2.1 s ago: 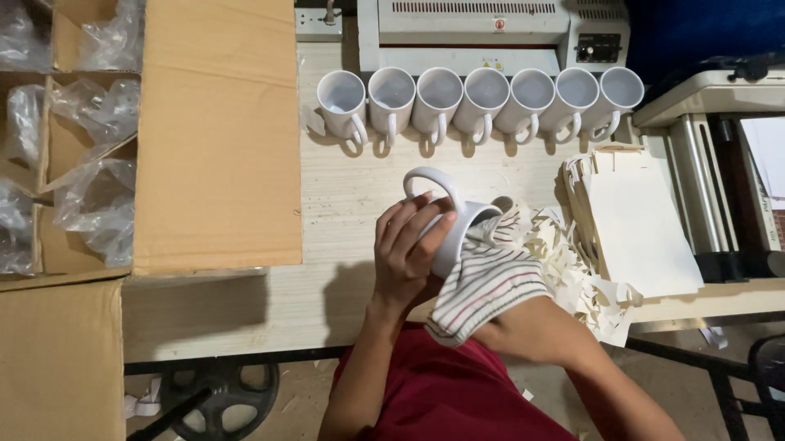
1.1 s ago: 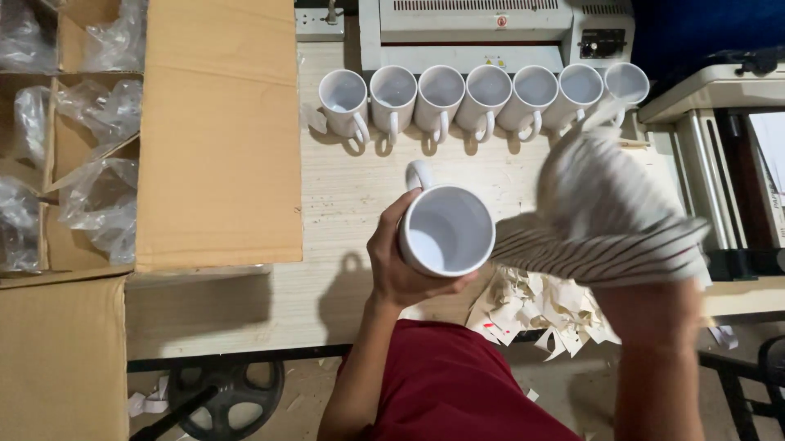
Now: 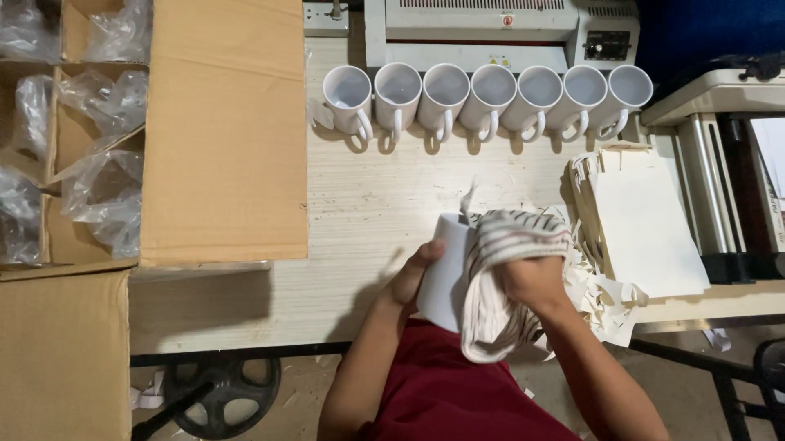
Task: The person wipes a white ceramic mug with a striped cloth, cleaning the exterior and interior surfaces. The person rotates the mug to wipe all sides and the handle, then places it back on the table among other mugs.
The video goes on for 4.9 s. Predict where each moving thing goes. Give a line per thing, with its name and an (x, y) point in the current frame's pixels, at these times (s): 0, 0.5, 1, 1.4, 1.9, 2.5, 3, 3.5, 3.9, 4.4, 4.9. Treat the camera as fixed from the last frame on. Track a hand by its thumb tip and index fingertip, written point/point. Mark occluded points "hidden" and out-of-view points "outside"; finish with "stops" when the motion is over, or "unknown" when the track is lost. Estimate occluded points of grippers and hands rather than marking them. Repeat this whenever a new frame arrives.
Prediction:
white ceramic mug: (451, 272) (434, 230) (428, 233) (427, 218) (410, 219) (411, 216) (399, 221) (414, 237) (415, 244) (427, 234) (413, 205)
striped cloth: (505, 263) (480, 235) (486, 238) (482, 235) (451, 247) (451, 243) (458, 241) (453, 244) (463, 245) (479, 264) (449, 268)
left hand: (438, 248)/(471, 246) (425, 238)/(440, 227) (407, 240)/(417, 206) (414, 233)/(405, 199) (403, 218)/(416, 214) (411, 214)/(414, 213) (395, 222)/(396, 207) (387, 231)/(421, 226) (392, 242)/(426, 237) (411, 240)/(435, 229) (374, 203)/(424, 192)
right hand: (497, 235)/(487, 249) (487, 220)/(480, 207) (481, 222)/(469, 227) (487, 213)/(470, 216) (430, 271)/(433, 236) (431, 265)/(432, 251) (450, 236)/(450, 218) (441, 278)/(438, 246) (444, 293)/(442, 256) (450, 276)/(449, 267) (432, 288)/(432, 260)

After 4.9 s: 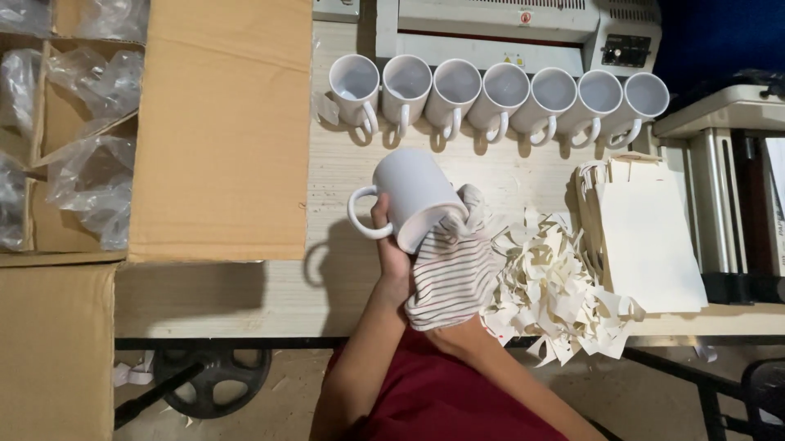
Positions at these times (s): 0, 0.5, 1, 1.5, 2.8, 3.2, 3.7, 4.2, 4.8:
white ceramic mug: (420, 200) (415, 203) (420, 207) (431, 214) (451, 235) (465, 244) (483, 243) (463, 235) (435, 217)
striped cloth: (451, 266) (454, 259) (458, 272) (471, 285) (501, 284) (499, 282) (524, 292) (582, 275) (469, 264)
left hand: (379, 196)/(431, 186) (376, 201)/(429, 192) (385, 205)/(446, 198) (431, 235)/(410, 210) (454, 235)/(449, 211) (449, 238)/(471, 218) (495, 255)/(515, 236) (481, 268)/(447, 216) (457, 238)/(397, 197)
right hand: (433, 286)/(434, 256) (405, 289)/(412, 229) (413, 307)/(434, 261) (444, 313)/(447, 291) (484, 308)/(477, 283) (482, 308)/(481, 293) (562, 227)/(524, 234) (665, 238)/(625, 231) (471, 262)/(461, 254)

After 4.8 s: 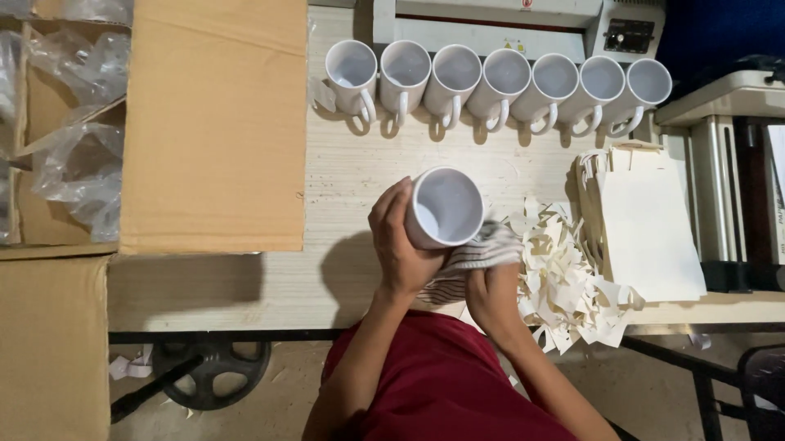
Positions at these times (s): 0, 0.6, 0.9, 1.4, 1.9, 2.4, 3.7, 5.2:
white ceramic mug: (443, 209) (427, 223) (433, 219) (438, 246) (461, 246) (436, 227) (419, 184) (471, 169)
striped cloth: (476, 257) (483, 257) (481, 270) (497, 239) (507, 245) (498, 246) (457, 253) (510, 223)
left hand: (465, 231)/(405, 188) (430, 253)/(429, 196) (409, 224)/(432, 204) (407, 227)/(445, 219) (445, 243)/(450, 196) (395, 206)/(447, 200) (380, 178)/(421, 165) (439, 153)/(475, 154)
right hand: (478, 255)/(468, 247) (492, 255)/(478, 251) (469, 276)/(460, 265) (469, 261)/(469, 229) (495, 241)/(498, 223) (485, 296)/(491, 252) (430, 303)/(430, 256) (471, 275)/(477, 223)

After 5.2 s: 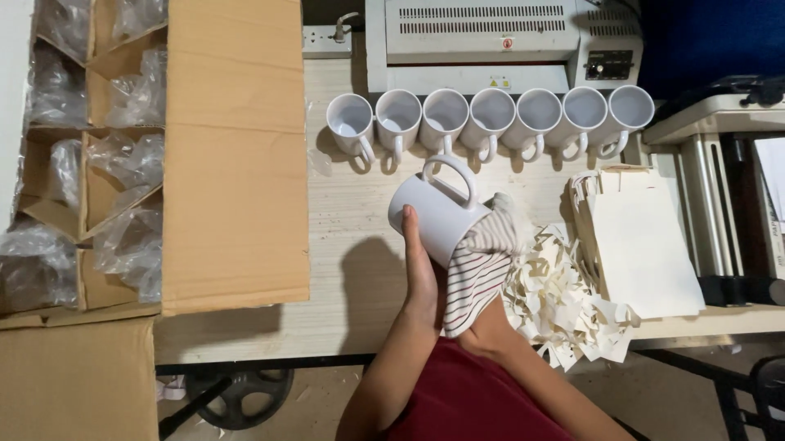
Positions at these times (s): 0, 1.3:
white ceramic mug: (439, 218) (431, 236)
left hand: (405, 210)/(446, 200) (391, 231)/(445, 220)

